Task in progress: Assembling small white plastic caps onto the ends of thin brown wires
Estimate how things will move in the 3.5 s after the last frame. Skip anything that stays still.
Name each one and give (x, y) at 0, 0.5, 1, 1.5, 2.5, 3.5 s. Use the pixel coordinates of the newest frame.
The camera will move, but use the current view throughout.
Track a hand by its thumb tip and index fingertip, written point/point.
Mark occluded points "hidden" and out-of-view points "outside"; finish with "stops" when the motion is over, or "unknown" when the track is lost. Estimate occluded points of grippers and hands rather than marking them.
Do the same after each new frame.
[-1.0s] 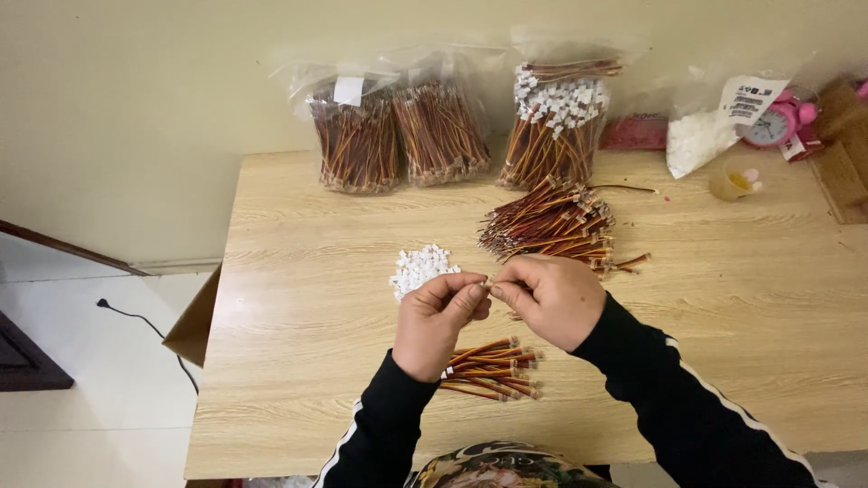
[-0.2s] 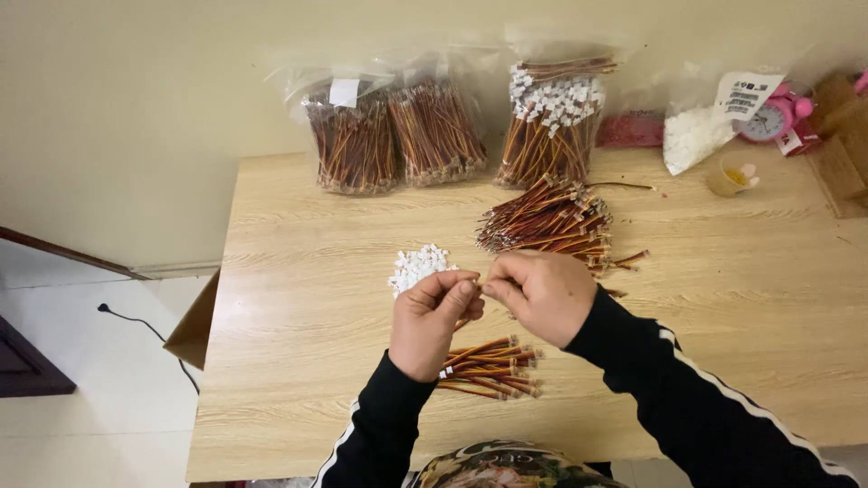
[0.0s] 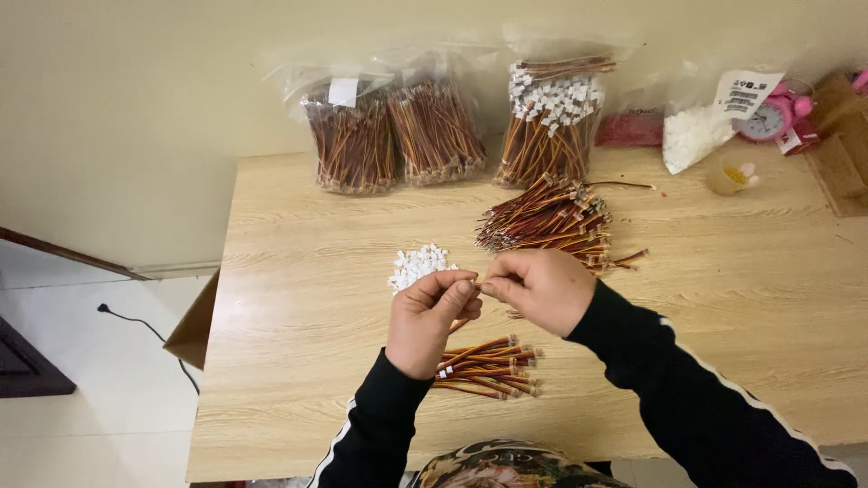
thin brown and orange wire: (480, 286) (481, 285) (480, 285) (474, 290) (446, 334) (472, 353)
left hand: (466, 285)/(472, 277) (470, 283)/(474, 275) (468, 282)/(474, 273) (464, 294)/(468, 286) (428, 343)/(418, 326) (460, 297)/(464, 302)
right hand: (487, 286)/(492, 289) (490, 282)/(491, 285) (487, 284)/(489, 288) (475, 291)/(487, 299) (472, 327)/(479, 319) (585, 251)/(585, 257)

